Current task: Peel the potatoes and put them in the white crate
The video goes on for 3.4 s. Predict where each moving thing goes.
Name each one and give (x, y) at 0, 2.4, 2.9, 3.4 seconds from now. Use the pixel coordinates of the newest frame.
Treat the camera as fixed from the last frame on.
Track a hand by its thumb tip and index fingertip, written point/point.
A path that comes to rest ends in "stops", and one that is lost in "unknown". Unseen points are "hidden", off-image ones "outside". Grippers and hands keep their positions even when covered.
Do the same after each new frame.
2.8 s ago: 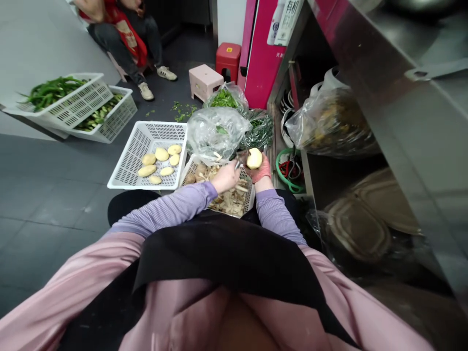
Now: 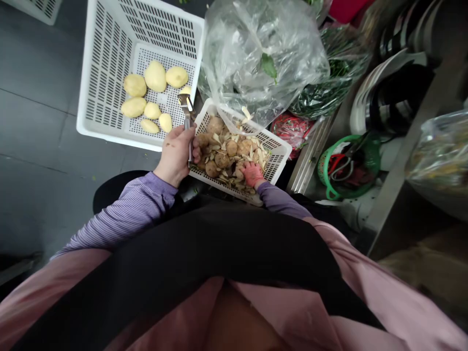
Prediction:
metal vegetable peeler: (187, 117) (258, 167) (242, 151) (242, 153)
medium oval potato: hidden hidden (258, 189) (272, 197)
left hand: (199, 123)/(196, 129) (258, 159)/(252, 164) (243, 148)/(242, 154) (240, 148)/(243, 150)

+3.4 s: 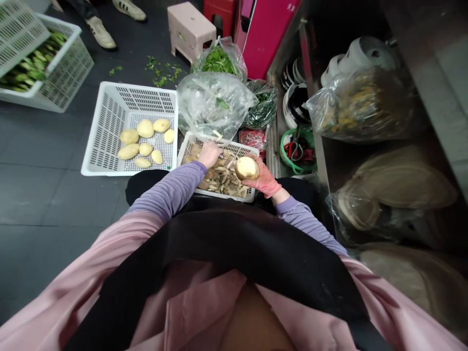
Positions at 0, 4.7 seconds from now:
metal vegetable peeler: (222, 156) (259, 147)
medium oval potato: (247, 168) (260, 151)
left hand: (219, 152)/(221, 154) (250, 164)/(256, 150)
right hand: (241, 181)/(244, 156) (273, 140)/(265, 138)

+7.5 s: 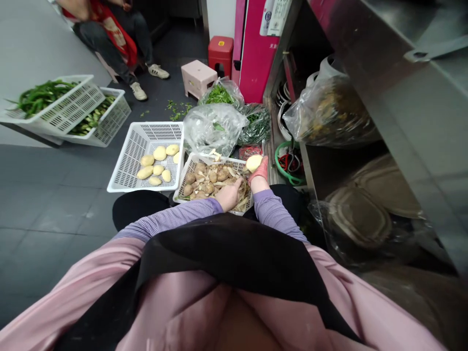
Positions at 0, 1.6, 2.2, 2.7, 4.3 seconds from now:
metal vegetable peeler: (242, 178) (242, 166) (242, 160) (239, 174) (247, 155)
left hand: (236, 189)/(242, 175) (233, 178)/(241, 166) (233, 177)/(241, 164) (233, 183)/(241, 170) (239, 175)/(246, 160)
right hand: (264, 156)/(254, 156) (257, 149)/(249, 150) (267, 152)/(258, 151) (262, 151)/(255, 147) (262, 151)/(250, 150)

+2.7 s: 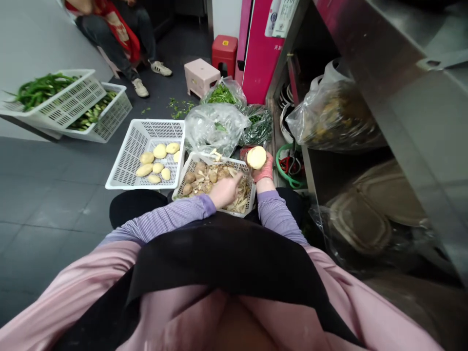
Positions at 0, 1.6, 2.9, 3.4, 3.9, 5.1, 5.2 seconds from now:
metal vegetable peeler: (240, 175) (249, 156) (170, 169) (172, 165) (187, 165) (225, 176) (214, 163)
medium oval potato: (256, 157) (255, 162) hidden (165, 152) (150, 146) stops
left hand: (234, 184)/(242, 171) (240, 176)/(248, 162) (178, 172)/(174, 167) (177, 168)/(174, 166) (191, 166)/(188, 165) (223, 162)/(221, 167) (222, 159)/(220, 164)

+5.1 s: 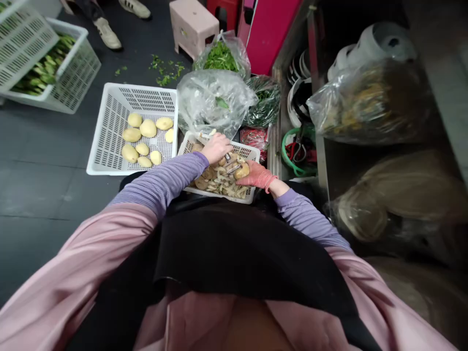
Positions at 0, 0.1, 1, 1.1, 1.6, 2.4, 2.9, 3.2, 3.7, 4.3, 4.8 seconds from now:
metal vegetable peeler: (230, 164) (218, 149) (222, 145) (235, 160) (231, 157) (232, 158) (229, 162) (239, 148) (237, 171) (234, 150) (234, 139)
large round potato: (241, 171) (242, 171) (246, 171) (246, 172) (248, 175) (250, 180) (252, 166) (248, 157) (246, 150) (250, 145) (253, 141)
left hand: (228, 148)/(225, 154) (227, 144)/(224, 150) (223, 139)/(221, 144) (227, 141)/(224, 147) (227, 143)/(225, 146) (227, 147)/(226, 149) (227, 170)/(228, 161) (234, 167)/(237, 149) (234, 181)/(236, 166) (237, 161)/(242, 149) (235, 157)/(240, 144)

